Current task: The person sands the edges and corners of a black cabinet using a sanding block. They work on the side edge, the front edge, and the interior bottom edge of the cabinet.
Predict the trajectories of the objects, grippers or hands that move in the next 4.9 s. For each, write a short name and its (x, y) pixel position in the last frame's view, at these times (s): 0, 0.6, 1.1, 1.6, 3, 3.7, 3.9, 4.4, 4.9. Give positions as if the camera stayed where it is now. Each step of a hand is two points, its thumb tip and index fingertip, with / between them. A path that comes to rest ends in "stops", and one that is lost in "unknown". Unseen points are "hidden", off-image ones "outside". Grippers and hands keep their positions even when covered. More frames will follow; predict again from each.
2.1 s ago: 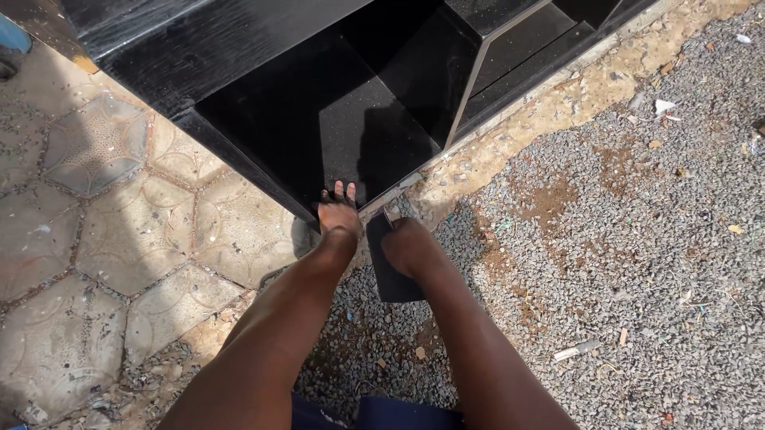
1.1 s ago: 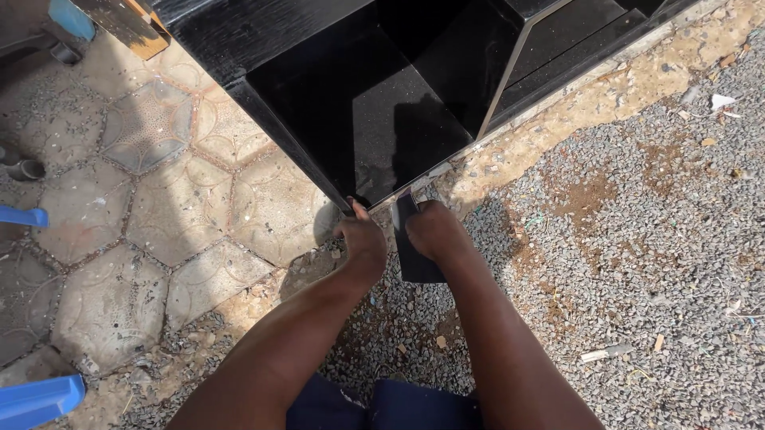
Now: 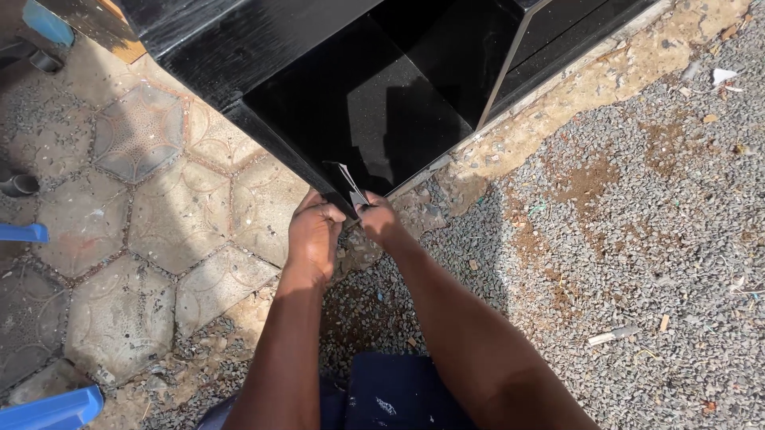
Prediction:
folded dark gray sandpaper: (349, 189) (350, 177) (355, 198) hidden hidden hidden (361, 189) (364, 175) (368, 170)
left hand: (341, 227)/(335, 194) (348, 219)/(343, 185) (307, 174)/(326, 178) (236, 149)/(204, 112) (208, 153)/(245, 167) (266, 141)/(261, 117) (288, 155)/(234, 130) (288, 153)/(257, 143) (309, 175)/(292, 169)
right hand: (367, 215)/(365, 203) (358, 206)/(353, 193) (368, 220)/(358, 202) (354, 225)/(337, 211) (340, 226)/(331, 222) (345, 217)/(343, 219) (362, 202)/(351, 204) (380, 187)/(369, 180) (380, 188)/(372, 178)

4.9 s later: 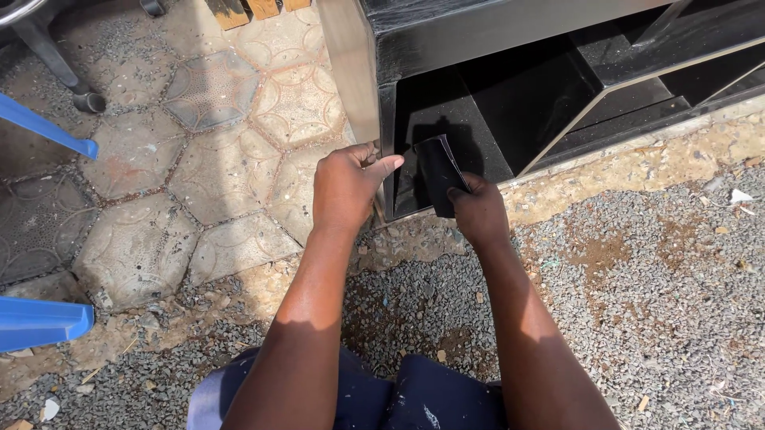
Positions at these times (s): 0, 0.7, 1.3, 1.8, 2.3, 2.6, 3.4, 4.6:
folded dark gray sandpaper: (441, 174) (473, 187) (505, 201) (537, 210) (537, 264) (502, 235) (482, 204) (477, 204)
left hand: (399, 162)/(383, 153) (398, 231)/(387, 238) (407, 226)/(398, 235) (424, 196)/(412, 179) (421, 209)/(418, 178) (447, 200)/(443, 170) (451, 189)/(443, 161) (447, 192)/(446, 164)
right hand: (448, 193)/(441, 183) (476, 206)/(467, 195) (503, 213)/(500, 208) (532, 224)/(542, 217) (535, 234)/(537, 246) (506, 227)/(506, 231) (488, 193)/(484, 193) (481, 192)/(480, 195)

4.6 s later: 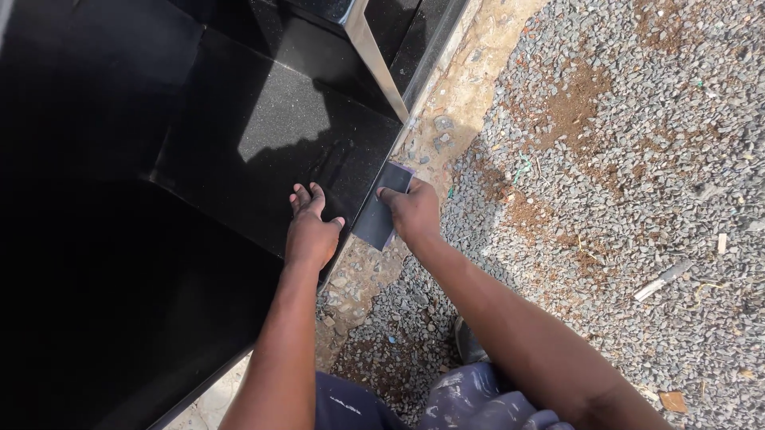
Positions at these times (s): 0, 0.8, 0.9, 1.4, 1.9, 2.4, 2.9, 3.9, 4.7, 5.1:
folded dark gray sandpaper: (382, 207) (366, 229) (354, 247) (365, 235) (351, 263) (363, 232) (365, 284) (398, 231) (383, 203) (382, 206)
left hand: (341, 222)/(315, 186) (336, 213)/(314, 184) (339, 214)/(313, 185) (336, 216)/(314, 184) (336, 220)/(314, 185) (337, 222)/(315, 185) (347, 219)/(320, 189) (383, 183)/(365, 140) (343, 209)/(345, 159) (337, 208)/(343, 158)
right hand: (375, 192)/(378, 191) (364, 217)/(365, 221) (360, 228)/(362, 232) (363, 221)/(362, 225) (353, 243)/(350, 248) (364, 215)/(365, 219) (352, 272)/(354, 273) (402, 210)/(398, 213) (386, 174)/(385, 183) (379, 185)/(381, 196)

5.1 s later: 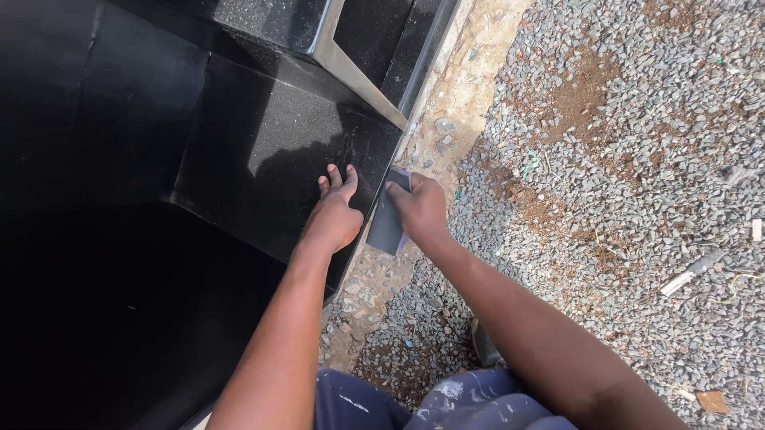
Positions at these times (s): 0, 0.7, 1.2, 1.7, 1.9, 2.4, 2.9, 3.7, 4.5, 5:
folded dark gray sandpaper: (388, 213) (385, 218) (380, 226) (379, 229) (381, 227) (397, 186) (408, 160) (400, 182) (378, 246) (390, 271)
left hand: (344, 217)/(349, 167) (344, 219)/(350, 168) (341, 217)/(349, 166) (341, 214)/(349, 165) (342, 212)/(349, 168) (369, 179)/(339, 151) (372, 179)/(373, 130) (359, 177)/(376, 131) (349, 177)/(374, 132) (389, 201)/(374, 140)
right hand: (384, 191)/(388, 202) (386, 188)/(387, 197) (380, 197)/(382, 208) (380, 204)/(380, 211) (379, 203)/(378, 208) (399, 157)/(399, 162) (412, 133)/(412, 142) (401, 153)/(407, 168) (374, 220)/(379, 228) (376, 249)/(379, 252)

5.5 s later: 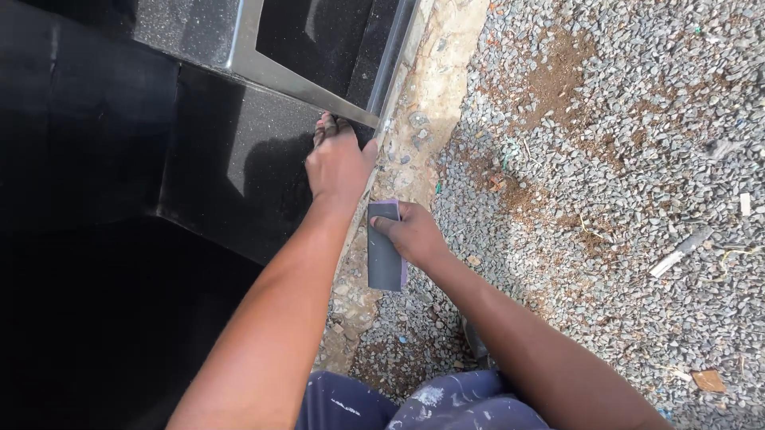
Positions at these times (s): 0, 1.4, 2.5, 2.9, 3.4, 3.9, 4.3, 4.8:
folded dark gray sandpaper: (385, 245) (421, 200) (349, 234) (383, 206) (386, 170) (371, 143) (298, 114) (229, 118)
left hand: (377, 146)/(342, 122) (344, 214)/(340, 145) (327, 183)/(338, 144) (371, 157)/(322, 131) (372, 146)/(332, 129) (327, 175)/(344, 126) (307, 132)/(308, 122) (167, 72)/(282, 108)
right hand: (373, 223)/(373, 225) (402, 174)/(410, 173) (360, 213)/(344, 209) (388, 174)/(386, 174) (387, 152)/(384, 141) (369, 127)/(372, 104) (308, 150)/(297, 87) (234, 165)/(222, 76)

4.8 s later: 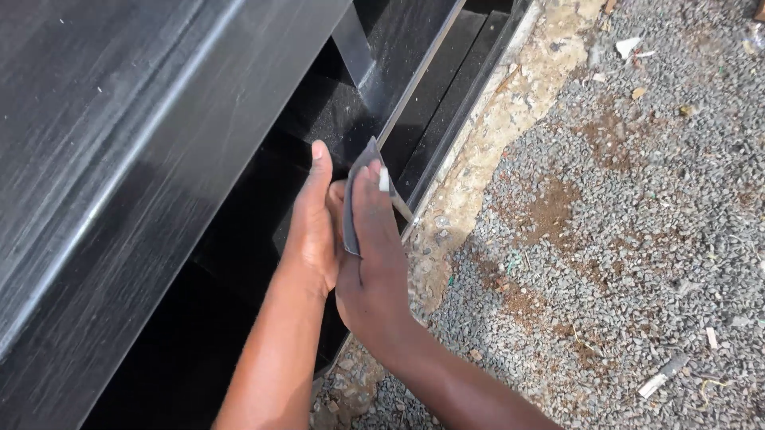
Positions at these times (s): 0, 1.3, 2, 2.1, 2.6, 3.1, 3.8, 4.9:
folded dark gray sandpaper: (357, 196) (405, 239) (408, 234) (411, 233) (369, 205) (368, 194) (409, 237) (445, 199)
left hand: (316, 164)/(371, 196) (327, 148)/(355, 181) (328, 148)/(348, 183) (328, 146)/(348, 182) (333, 143)/(348, 211) (333, 142)/(380, 185) (328, 151)/(369, 164) (372, 136)/(395, 89)
right hand: (349, 224)/(363, 172) (396, 225)/(399, 223) (409, 238)/(402, 208) (415, 236)/(403, 222) (362, 232)/(376, 189) (375, 236)/(374, 176) (414, 226)/(403, 226) (451, 189)/(448, 187)

